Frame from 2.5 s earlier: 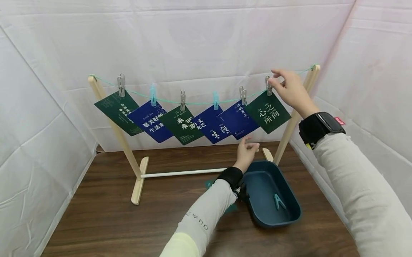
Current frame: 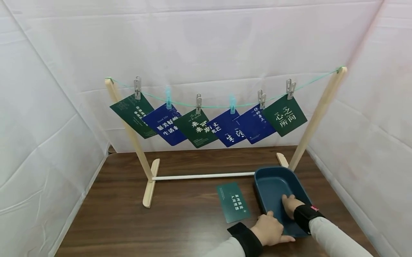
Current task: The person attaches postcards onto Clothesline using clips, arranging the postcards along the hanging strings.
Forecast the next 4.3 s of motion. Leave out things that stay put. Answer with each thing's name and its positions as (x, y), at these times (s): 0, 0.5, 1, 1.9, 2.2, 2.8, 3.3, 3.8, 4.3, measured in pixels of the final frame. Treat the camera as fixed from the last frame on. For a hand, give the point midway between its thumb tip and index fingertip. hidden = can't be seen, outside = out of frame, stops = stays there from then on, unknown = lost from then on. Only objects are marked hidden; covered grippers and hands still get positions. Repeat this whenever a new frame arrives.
green postcard with two lines of small characters: (234, 202) (234, 202) (234, 202) (234, 202) (233, 200) (236, 202) (238, 195) (242, 171) (275, 149)
light blue clothespin: hidden hidden (278, 193) (263, 174) (255, 213) (260, 206) (275, 208) (271, 191) (310, 150)
left hand: (284, 235) (284, 234) (289, 228) (227, 195) (232, 197) (231, 201) (231, 192) (238, 180) (263, 163)

